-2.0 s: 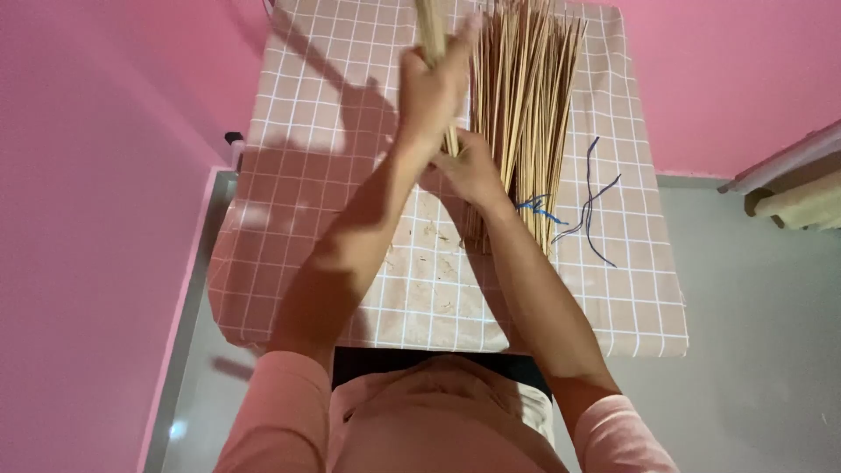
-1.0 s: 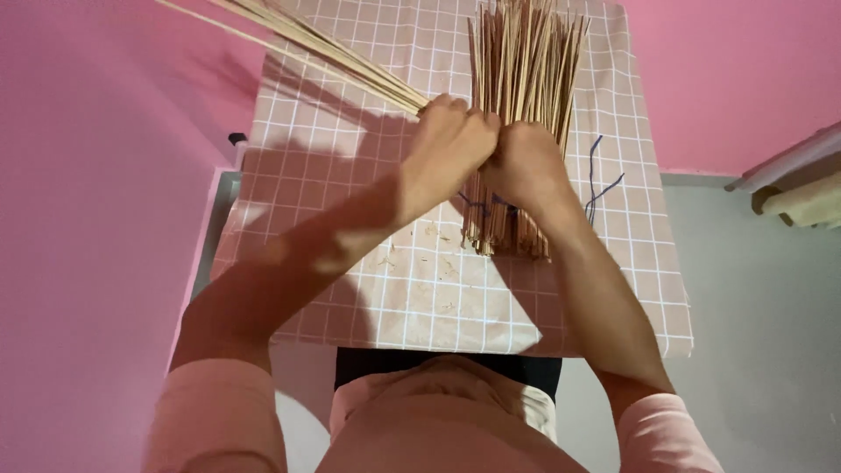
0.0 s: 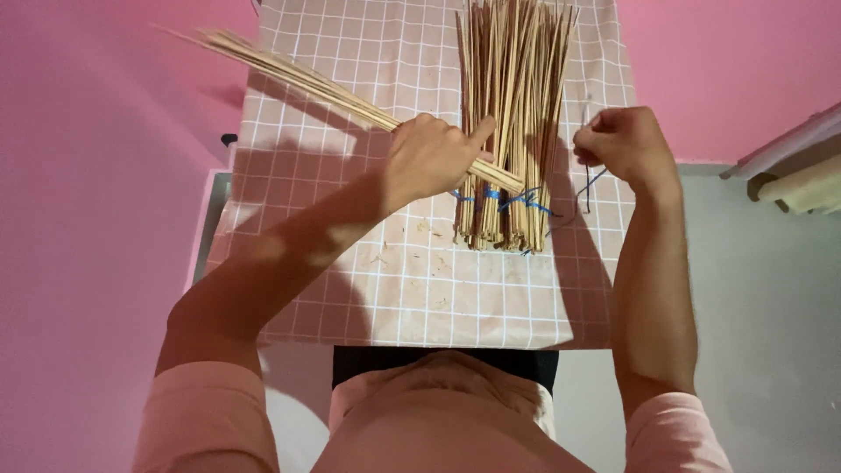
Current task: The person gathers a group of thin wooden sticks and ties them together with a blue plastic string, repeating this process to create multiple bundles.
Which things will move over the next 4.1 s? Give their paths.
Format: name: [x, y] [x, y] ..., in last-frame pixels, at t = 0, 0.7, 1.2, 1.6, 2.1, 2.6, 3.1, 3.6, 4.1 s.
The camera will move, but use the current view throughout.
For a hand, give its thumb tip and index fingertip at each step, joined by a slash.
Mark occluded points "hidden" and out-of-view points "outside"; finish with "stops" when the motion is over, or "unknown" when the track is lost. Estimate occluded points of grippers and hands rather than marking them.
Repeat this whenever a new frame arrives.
bundle of thin wooden sticks: [361, 108] [365, 113] [336, 108] [343, 102] [341, 119] [350, 111] [330, 116] [429, 76] [465, 105]
blue plastic string: [587, 160] [509, 164] [479, 163] [466, 167] [479, 170] [470, 153] [478, 168] [512, 115] [512, 163]
left hand: [484, 155]/[483, 121] [463, 154]/[473, 142] [446, 150]/[451, 140] [480, 130]/[456, 131] [449, 169]/[449, 171] [449, 140]/[445, 147] [450, 165]/[444, 171] [542, 86]/[518, 91] [501, 180]/[517, 150]
right hand: [580, 135]/[584, 143] [515, 171]/[504, 157] [500, 187]/[490, 174] [470, 212]/[467, 199] [501, 132]/[502, 144] [462, 192]/[455, 192] [504, 135]/[512, 147] [517, 150]/[510, 145] [543, 145]/[535, 148]

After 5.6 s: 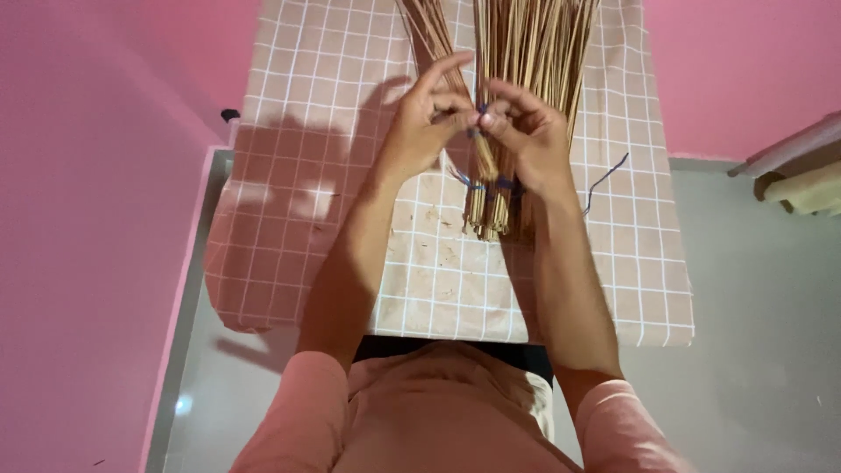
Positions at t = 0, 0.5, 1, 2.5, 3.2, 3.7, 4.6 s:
bundle of thin wooden sticks: [444, 63] [443, 72] [440, 71] [447, 66] [450, 65] [471, 74] [449, 62]
blue plastic string: [476, 129] [473, 142] [466, 143] [470, 132] [473, 131] [461, 152] [455, 138]
left hand: [474, 119]/[469, 64] [470, 135]/[478, 118] [463, 131]/[463, 130] [466, 125]/[467, 123] [457, 123]/[455, 123] [455, 114]/[467, 97] [453, 111]/[450, 78]
right hand: [486, 119]/[486, 89] [482, 132]/[482, 121] [478, 136]/[475, 126] [483, 125]/[477, 128] [470, 145]/[470, 102] [445, 170]/[471, 97] [470, 147]/[469, 130]

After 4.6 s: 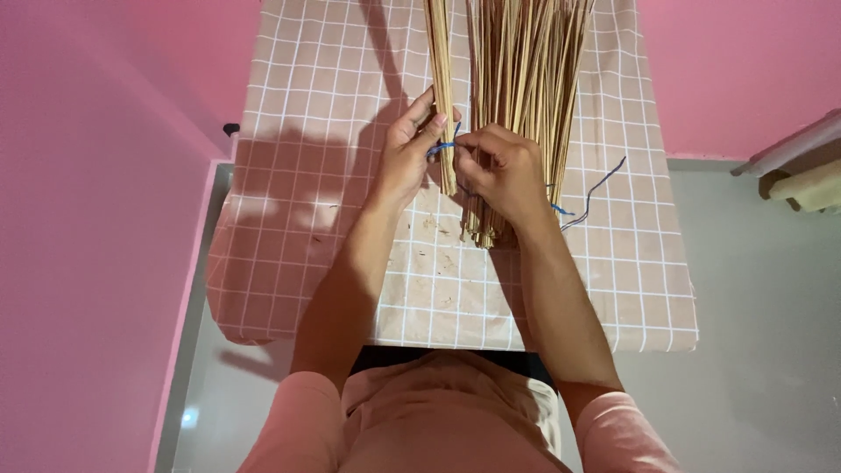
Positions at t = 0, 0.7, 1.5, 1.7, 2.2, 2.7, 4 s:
bundle of thin wooden sticks: [439, 68] [446, 76] [400, 64] [397, 64] [412, 65] [430, 68] [387, 63]
blue plastic string: [445, 146] [454, 151] [430, 131] [438, 132] [449, 137] [457, 138] [414, 130]
left hand: [444, 117]/[441, 84] [450, 123]/[448, 90] [414, 105]/[429, 74] [414, 106]/[428, 74] [428, 110]/[439, 77] [438, 116]/[454, 85] [406, 101]/[413, 66]
right hand: [461, 155]/[459, 138] [471, 153]/[474, 144] [441, 178]/[434, 178] [459, 151]/[456, 155] [469, 167]/[460, 168] [490, 150]/[496, 138] [521, 155]/[527, 167]

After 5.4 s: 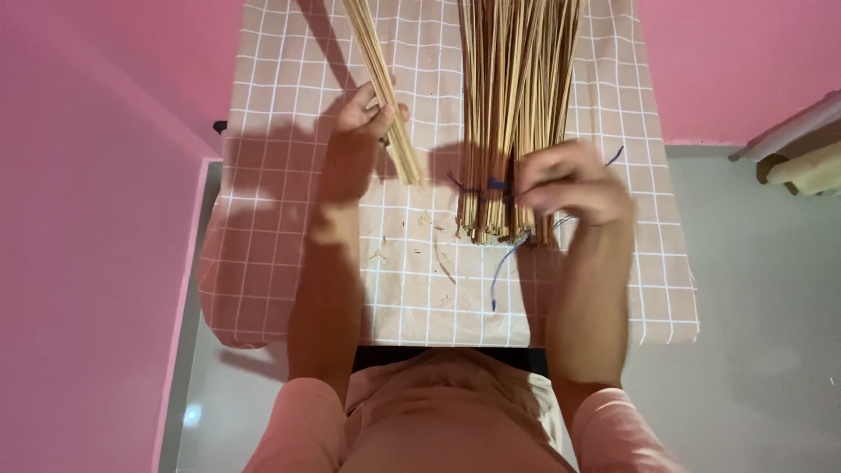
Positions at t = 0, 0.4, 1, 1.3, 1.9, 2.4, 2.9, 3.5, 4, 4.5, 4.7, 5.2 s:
bundle of thin wooden sticks: [376, 68] [336, 82] [332, 87] [344, 93] stops
blue plastic string: [506, 256] [674, 75] [600, 129] [608, 126] [614, 134] stops
bundle of thin wooden sticks: [501, 102] [501, 102] [501, 102] [501, 102] [501, 102] [511, 88] [498, 83] [468, 68] [473, 69] [475, 71] [478, 73] [407, 67]
blue plastic string: [495, 185] [495, 185] [495, 185] [495, 185] [495, 185] [509, 174] [505, 160] [462, 131] [471, 132] [469, 134] [468, 138] [601, 105]
left hand: [391, 108]/[396, 81] [340, 133]/[346, 132] [324, 148]/[330, 140] [329, 148]/[333, 141] [453, 142]/[452, 134] [510, 199]/[491, 180] [519, 187]/[520, 156] [477, 155]/[463, 112] [481, 155]/[482, 123] [476, 164]/[449, 106] [476, 167]/[455, 104] [414, 132]/[377, 67]
right hand: [532, 196]/[538, 205] [693, 73]/[681, 81] [574, 138]/[576, 151] [603, 123]/[605, 123] [482, 152]/[514, 140] [504, 136]/[518, 130] [508, 106]/[508, 97] [479, 135]/[476, 125] [491, 131]/[484, 134] [483, 141]/[483, 127] [475, 145]/[478, 137] [612, 91]/[610, 99]

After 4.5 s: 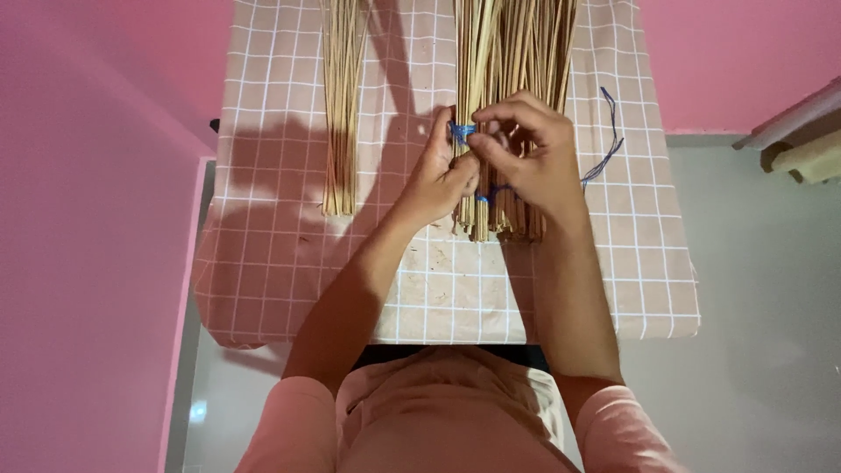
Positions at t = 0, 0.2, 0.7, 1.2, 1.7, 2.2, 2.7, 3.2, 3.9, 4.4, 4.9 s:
bundle of thin wooden sticks: [470, 66] [473, 68] [400, 62] [323, 81] [333, 91] [330, 100] stops
blue plastic string: [464, 131] [462, 136] [598, 101] [564, 122] stops
bundle of thin wooden sticks: [523, 97] [523, 97] [523, 97] [523, 97] [521, 97] [530, 82] [505, 89] [484, 88] [425, 82] [430, 83] [405, 79]
blue plastic string: [515, 183] [515, 183] [515, 183] [515, 183] [510, 184] [530, 162] [483, 170] [461, 169] [444, 154] [445, 154] [445, 137]
left hand: [473, 161]/[445, 101] [474, 163]/[451, 100] [410, 128]/[371, 63] [322, 175]/[306, 132] [349, 166]/[323, 146] [432, 130]/[423, 115] [481, 117]/[516, 130] [469, 129]/[487, 117] [441, 110]/[461, 110] [446, 110]/[461, 108] [424, 100]/[441, 102]
right hand: [480, 137]/[480, 123] [472, 141]/[475, 134] [611, 85]/[610, 93] [620, 100]/[640, 87] [483, 148]/[519, 131] [526, 123]/[527, 115] [494, 104]/[513, 73] [477, 107]/[492, 71] [469, 159]/[473, 148] [463, 155]/[464, 145] [475, 139]/[473, 143]

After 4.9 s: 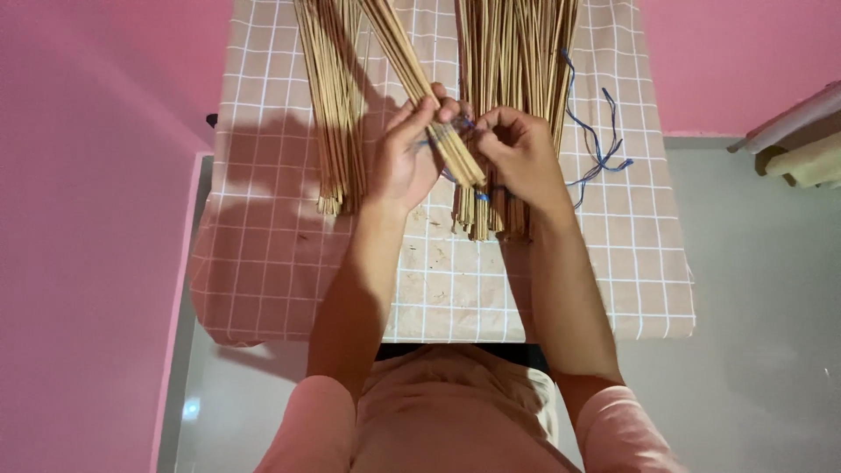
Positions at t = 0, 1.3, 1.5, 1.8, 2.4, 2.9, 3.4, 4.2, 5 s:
bundle of thin wooden sticks: [410, 74] [338, 91] [347, 90] [347, 90] hidden hidden hidden hidden hidden
blue plastic string: [449, 133] [621, 155] stops
bundle of thin wooden sticks: [549, 101] [549, 101] [543, 99] [546, 97] [491, 93] [374, 84] [400, 88] [405, 90] [323, 91]
blue plastic string: [548, 192] [548, 192] [538, 190] [548, 180] [500, 182] [426, 162] [433, 160] [433, 168] [405, 150]
left hand: [428, 96]/[446, 98] [345, 133]/[333, 105] [367, 132]/[338, 97] [391, 120]/[351, 92] [457, 117]/[497, 109] [391, 85]/[403, 86] [403, 84]/[387, 43] [421, 94]/[386, 46] [329, 94]/[303, 66]
right hand: [478, 136]/[476, 139] [525, 142]/[552, 133] [520, 151]/[549, 136] [546, 132]/[554, 127] [499, 109]/[502, 79] [464, 173]/[459, 165] [433, 187]/[440, 156] [450, 165]/[451, 155] [452, 189]/[439, 187]

